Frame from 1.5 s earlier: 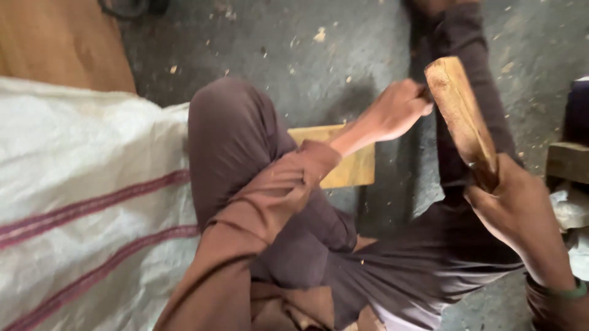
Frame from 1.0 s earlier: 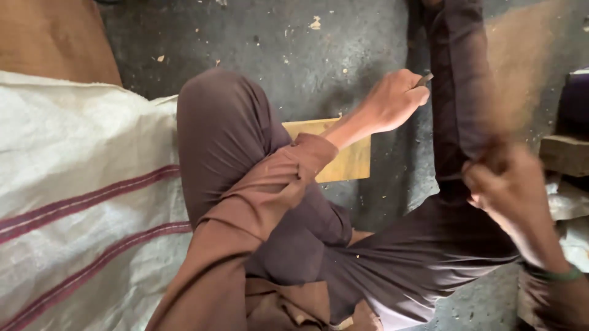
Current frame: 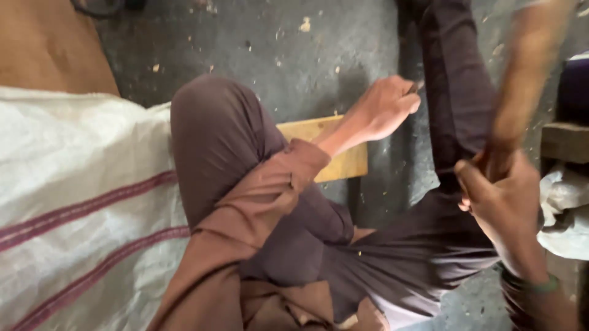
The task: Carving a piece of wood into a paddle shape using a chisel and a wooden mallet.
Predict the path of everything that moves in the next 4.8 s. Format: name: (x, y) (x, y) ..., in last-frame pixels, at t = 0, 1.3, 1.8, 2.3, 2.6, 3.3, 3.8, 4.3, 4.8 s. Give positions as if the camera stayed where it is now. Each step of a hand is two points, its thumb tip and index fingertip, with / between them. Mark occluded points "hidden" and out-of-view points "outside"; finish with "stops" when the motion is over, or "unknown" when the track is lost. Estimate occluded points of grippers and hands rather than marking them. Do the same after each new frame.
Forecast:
wooden mallet: (517, 92) (541, 85) (448, 127) (534, 102) (564, 107) (443, 129) (552, 97) (467, 110) (442, 110)
right hand: (459, 163)/(474, 164) (463, 160)/(478, 158) (449, 188)/(464, 170) (462, 170)/(476, 164) (476, 171)/(486, 172) (442, 191)/(461, 178) (464, 163)/(476, 164) (453, 182)/(468, 184) (447, 176)/(461, 165)

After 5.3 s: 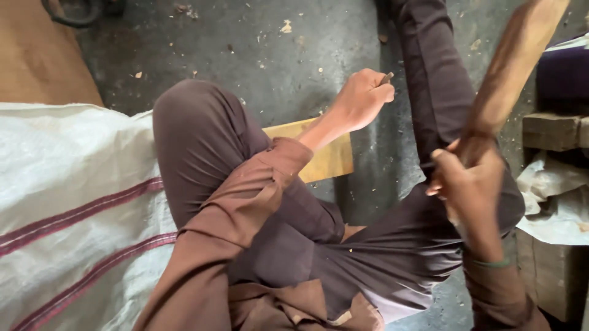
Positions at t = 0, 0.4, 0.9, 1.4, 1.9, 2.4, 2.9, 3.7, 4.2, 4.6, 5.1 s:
wooden mallet: (504, 78) (441, 89) (497, 83) (541, 93) (416, 111) (503, 90) (438, 107) (406, 115) (487, 91) (401, 112) (410, 96)
thin metal chisel: (385, 80) (385, 77) (385, 84) (385, 86) (382, 103) (384, 97) (379, 89) (367, 87) (372, 80) (366, 81) (366, 85)
left hand: (387, 91)/(370, 102) (387, 90)/(372, 98) (391, 95)/(372, 104) (389, 95)/(368, 103) (392, 106)/(379, 108) (386, 104)/(367, 108) (384, 97)/(367, 101) (375, 89)/(363, 94) (375, 87)/(358, 95) (372, 87)/(358, 94) (372, 92)/(360, 96)
right hand: (435, 159)/(445, 156) (428, 164)/(436, 165) (443, 160)/(452, 159) (461, 160)/(476, 156) (420, 173)/(437, 166) (435, 163)/(445, 166) (434, 176)/(448, 166) (422, 172)/(434, 158) (425, 157)/(433, 159) (413, 177)/(417, 168) (416, 167)/(428, 165)

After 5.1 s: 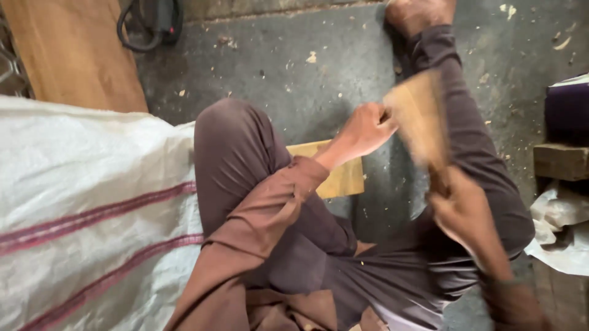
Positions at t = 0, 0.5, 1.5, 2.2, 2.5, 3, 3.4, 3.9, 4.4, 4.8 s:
wooden mallet: (423, 129) (459, 116) (442, 130) (380, 81) (350, 99) (386, 56) (406, 47) (405, 57) (410, 58) (389, 69)
thin metal chisel: (384, 117) (382, 115) (313, 91) (313, 96) (314, 107) (309, 95) (316, 93) (314, 95) (312, 93) (317, 97)
left hand: (389, 123)/(378, 127) (385, 125)/(374, 129) (321, 89)/(308, 104) (319, 90)/(313, 109) (319, 94)/(312, 105) (316, 93)/(310, 105) (321, 94)/(314, 105) (323, 94)/(312, 106) (321, 94)/(310, 108) (322, 94)/(315, 108)
right hand: (428, 194)/(439, 192) (428, 182)/(438, 181) (414, 185)/(425, 184) (417, 147)/(417, 128) (413, 135)/(416, 120) (399, 111)/(407, 105) (414, 93)/(414, 74) (425, 115)/(439, 105) (422, 112)/(439, 104) (426, 120)/(426, 106)

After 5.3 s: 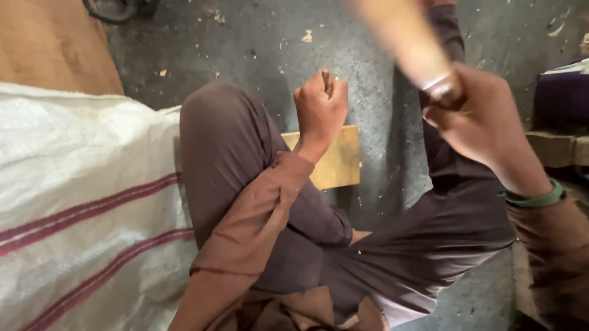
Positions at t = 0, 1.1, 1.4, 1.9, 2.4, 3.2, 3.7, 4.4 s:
wooden mallet: (411, 44) (380, 54) (384, 44) (374, 59) (450, 42) (483, 118) (477, 114) (471, 120)
thin metal chisel: (328, 84) (328, 80) (326, 78) (327, 78) (327, 77) (353, 114) (396, 91) (408, 108)
left hand: (334, 78)/(325, 92) (336, 73)/(330, 83) (336, 75)/(329, 85) (334, 76)/(329, 83) (335, 78)/(324, 90) (374, 90)/(357, 98) (405, 96)/(386, 103) (414, 116)/(393, 114)
right hand: (428, 114)/(433, 96) (446, 100)/(438, 87) (433, 101)/(430, 87) (442, 93)/(438, 87) (437, 105)/(446, 99) (424, 182)/(436, 182) (419, 180)/(433, 178) (418, 179)/(431, 178)

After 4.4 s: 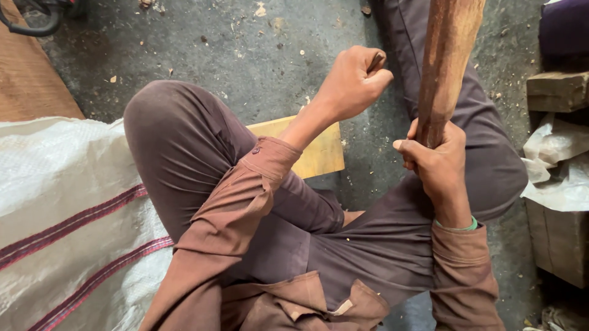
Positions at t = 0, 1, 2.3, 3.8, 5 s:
wooden mallet: (445, 64) (421, 79) (439, 109) (445, 197) (491, 241)
thin metal chisel: (374, 64) (376, 68) (376, 101) (388, 169) (364, 177)
left hand: (381, 72)/(359, 74) (384, 79)/(366, 79) (377, 117)/(361, 111) (379, 185)/(369, 173) (347, 193)/(339, 176)
right hand: (396, 142)/(410, 139) (431, 155)/(446, 142) (407, 184)/(420, 176) (391, 246)/(411, 238) (397, 262)/(425, 258)

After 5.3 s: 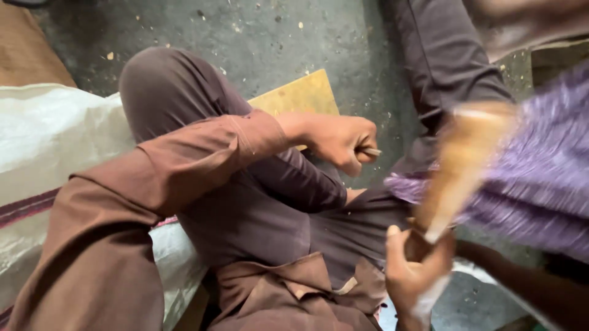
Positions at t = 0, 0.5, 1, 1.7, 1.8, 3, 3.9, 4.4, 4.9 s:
wooden mallet: (456, 179) (436, 166) (430, 156) (426, 160) (422, 159) (413, 155) (416, 156) (420, 156) (424, 156)
thin metal chisel: (367, 151) (369, 94) (335, 43) (271, 57) (268, 60) (277, 65) (249, 57) (227, 63) outside
small yellow wooden board: (294, 104) (294, 104) (294, 104) (302, 117) (303, 117) (322, 112) (298, 112) (296, 108) (315, 97)
left hand: (349, 168)/(344, 145) (360, 120)/(345, 107) (362, 57)/(326, 71) (328, 108)/(334, 87) (316, 119)/(338, 85) (311, 135)/(348, 91) (314, 84)/(291, 77) (298, 75)/(274, 69) outside/(358, 19)
right hand: (394, 229)/(420, 218) (390, 221)/(407, 214) (387, 213)/(402, 203) (385, 214)/(400, 206) (384, 214)/(399, 205) (383, 211)/(402, 207) (383, 212)/(402, 214) (385, 211)/(403, 211) (387, 206)/(404, 200)

